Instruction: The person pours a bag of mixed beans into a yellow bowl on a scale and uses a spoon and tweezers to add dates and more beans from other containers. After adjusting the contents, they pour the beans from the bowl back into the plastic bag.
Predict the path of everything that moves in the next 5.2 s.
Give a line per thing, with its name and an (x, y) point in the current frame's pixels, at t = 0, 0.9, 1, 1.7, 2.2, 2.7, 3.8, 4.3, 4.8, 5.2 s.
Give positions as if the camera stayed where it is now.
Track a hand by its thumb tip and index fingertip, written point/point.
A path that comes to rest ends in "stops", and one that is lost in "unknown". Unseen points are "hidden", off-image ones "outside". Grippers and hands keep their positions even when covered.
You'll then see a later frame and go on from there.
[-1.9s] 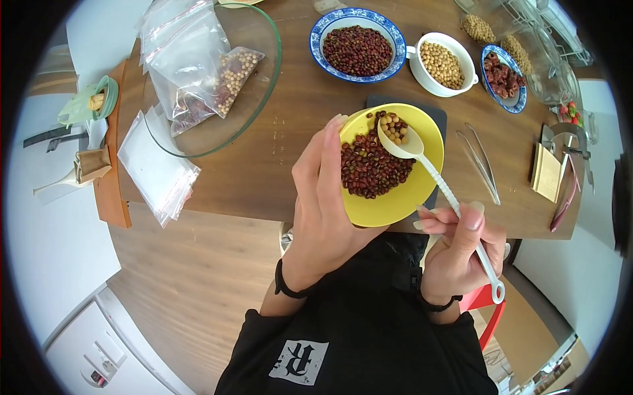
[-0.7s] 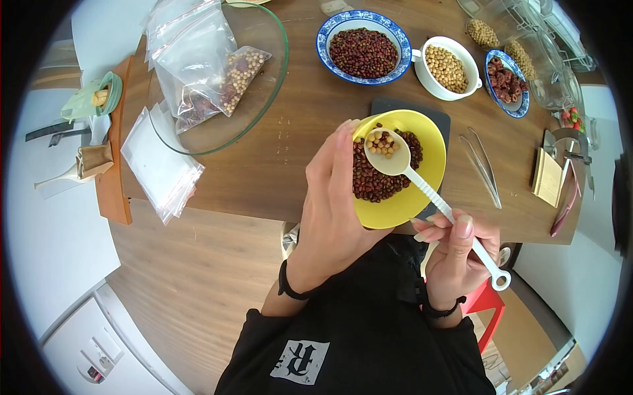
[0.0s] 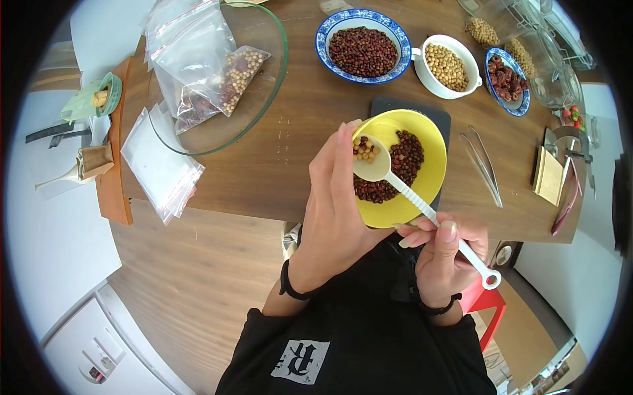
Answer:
yellow bowl: (395, 169) (379, 157) (377, 155) (362, 143) (355, 143) (357, 144) (377, 155) (386, 155) stops
white plastic spoon: (420, 204) (423, 210) (423, 209) (416, 203) (419, 199) (425, 185) (430, 191) (436, 194) (418, 210) (406, 205)
left hand: (408, 204)/(345, 124) (396, 199)/(313, 119) (393, 195)/(312, 116) (399, 177)/(309, 118) (390, 169)/(300, 118) (390, 167)/(299, 122) (395, 195)/(320, 123) (398, 195)/(344, 124) (414, 220)/(427, 213) (405, 202)/(418, 213)
right hand: (446, 228)/(439, 219) (449, 234)/(447, 230) (447, 236)/(447, 231) (431, 235)/(434, 232) (438, 218)/(436, 219) (451, 205)/(442, 207) (461, 220)/(453, 215) (471, 224)/(456, 212) (451, 245)/(440, 228) (423, 246)/(437, 224)

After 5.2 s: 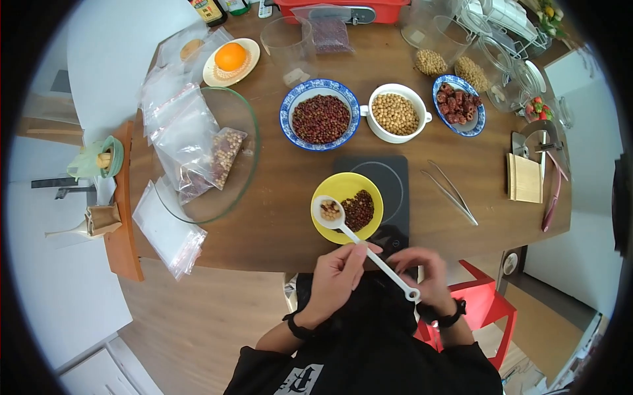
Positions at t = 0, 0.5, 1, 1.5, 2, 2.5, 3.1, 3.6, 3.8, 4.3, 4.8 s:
white plastic spoon: (363, 247) (333, 257) (324, 249) (321, 245) (323, 248) (330, 255) (339, 261) stops
metal tweezers: (452, 193) (449, 188) (394, 207) (391, 200) (408, 180) (440, 154) (396, 218) (402, 209) (393, 218) stops
left hand: (360, 245)/(377, 251) (333, 258)/(344, 269) (326, 251)/(331, 264) (322, 250)/(325, 261) (324, 253)/(327, 265) (331, 259)/(332, 272) (339, 266)/(336, 277) (334, 263)/(333, 273) (335, 265)/(333, 276) stops
right hand: (393, 277)/(400, 257) (458, 204)/(466, 194) (417, 221)/(400, 197) (410, 214)/(396, 192) (439, 193)/(424, 175) (460, 163)/(450, 148) (426, 233)/(404, 208) (433, 224)/(414, 202) (424, 230)/(403, 209) (419, 232)/(398, 210) (415, 231)/(396, 211)

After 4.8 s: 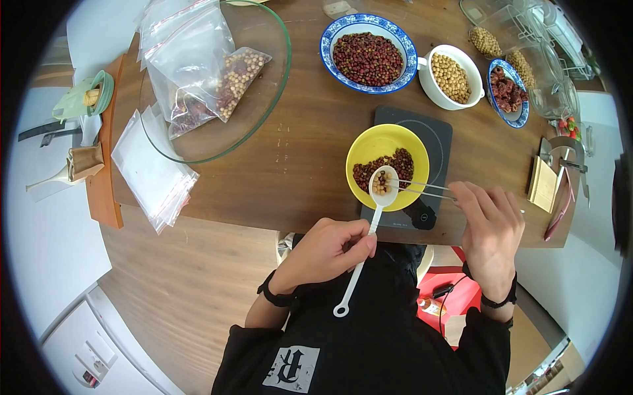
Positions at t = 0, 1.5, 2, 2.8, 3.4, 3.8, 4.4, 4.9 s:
metal tweezers: (449, 194) (447, 197) (446, 197) (449, 187) (444, 200) (443, 198) (442, 195) (458, 184)
right hand: (470, 214)/(461, 187) (464, 215)/(459, 189) (466, 215)/(459, 188) (479, 210)/(469, 185) (465, 224)/(458, 191) (462, 221)/(455, 188) (459, 217)/(451, 186) (482, 210)/(475, 183)

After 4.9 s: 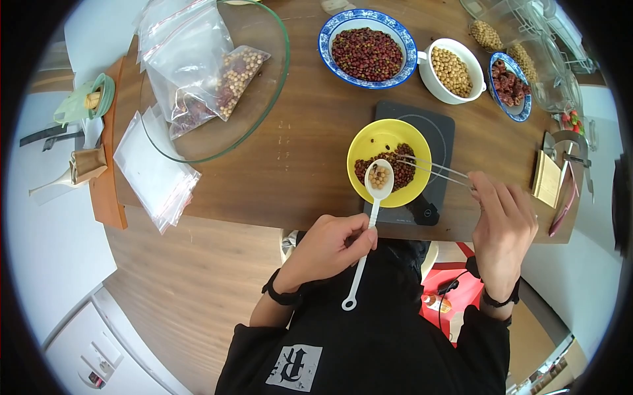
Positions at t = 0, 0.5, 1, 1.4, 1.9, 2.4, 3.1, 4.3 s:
metal tweezers: (461, 179) (447, 195) (447, 194) (464, 178) (446, 196) (447, 195) (446, 195) (446, 190)
right hand: (486, 205)/(478, 178) (468, 218)/(458, 186) (465, 215)/(457, 186) (488, 205)/(480, 176) (466, 219)/(458, 187) (465, 220)/(458, 186) (468, 220)/(459, 186) (466, 215)/(458, 181)

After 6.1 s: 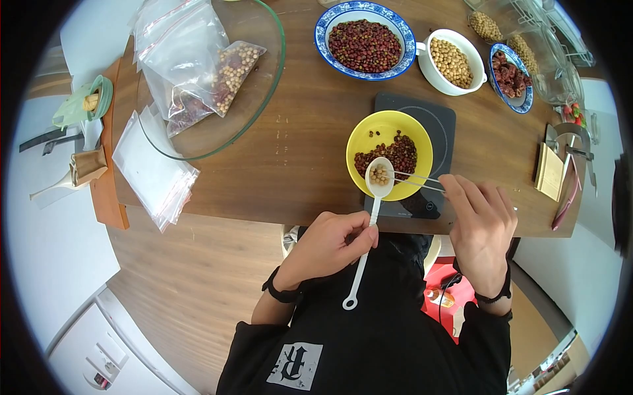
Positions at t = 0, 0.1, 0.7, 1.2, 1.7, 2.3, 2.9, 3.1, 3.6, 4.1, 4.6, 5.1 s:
white plastic spoon: (372, 226) (372, 226) (360, 225) (341, 209) (362, 190) (457, 72) (449, 64) (458, 69) (446, 53) (334, 49) (315, 49) (303, 63)
metal tweezers: (445, 188) (445, 188) (455, 178) (465, 169) (484, 172) (504, 189) (521, 179) (527, 182) (527, 179) (522, 169) (510, 170) (492, 160)
left hand: (376, 232)/(368, 243) (376, 232)/(368, 243) (366, 225)/(357, 238) (347, 209)/(342, 227) (369, 191)/(362, 212) (455, 79)/(437, 77) (451, 70)/(431, 65) (459, 74)/(441, 65) (454, 51)/(426, 49) (337, 46)/(310, 60) (320, 37)/(296, 60) (309, 58)/(288, 79)
right hand: (462, 210)/(451, 177) (462, 209)/(451, 178) (480, 201)/(475, 173) (475, 194)/(474, 164) (502, 195)/(504, 174) (507, 212)/(514, 198) (522, 208)/(530, 194) (526, 211)/(534, 198) (528, 208)/(535, 196) (526, 201)/(532, 189) (512, 199)/(517, 191) (497, 189)/(503, 181)

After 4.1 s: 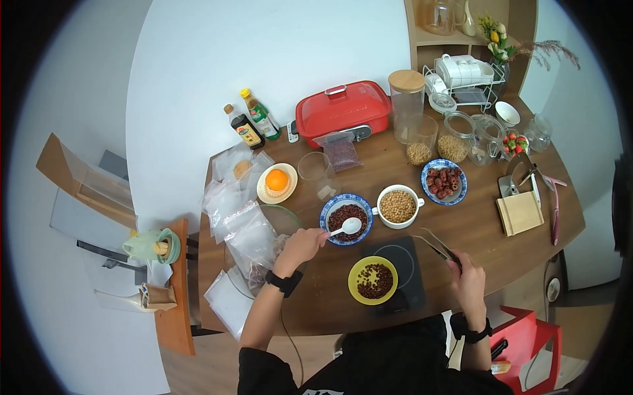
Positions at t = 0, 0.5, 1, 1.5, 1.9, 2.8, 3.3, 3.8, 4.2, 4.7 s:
yellow bowl: (373, 280) (373, 280) (373, 280) (373, 280) (373, 280) (373, 280) (373, 280) (375, 279) (363, 267) (350, 252)
white plastic spoon: (327, 235) (319, 238) (315, 246) (318, 247) (328, 252) (345, 269) (374, 274) (393, 279) (387, 277) (386, 267)
metal tweezers: (439, 248) (446, 250) (436, 251) (427, 229) (424, 226) (424, 228) (424, 237) stops
left hand: (328, 234)/(319, 243) (319, 232)/(313, 244) (317, 244)/(311, 255) (319, 245)/(317, 257) (326, 254)/(329, 263) (344, 269)/(350, 269) (372, 274)/(378, 272) (358, 281)/(346, 271) (344, 275)/(339, 257) (332, 261)/(325, 240)
right hand: (454, 262)/(456, 252) (458, 265)/(460, 257) (450, 265)/(452, 258) (440, 247)/(442, 240) (434, 243)/(439, 235) (432, 246)/(438, 231) (379, 300)/(383, 281) (399, 292)/(400, 282) (395, 298)/(394, 287) (401, 292)/(398, 280)

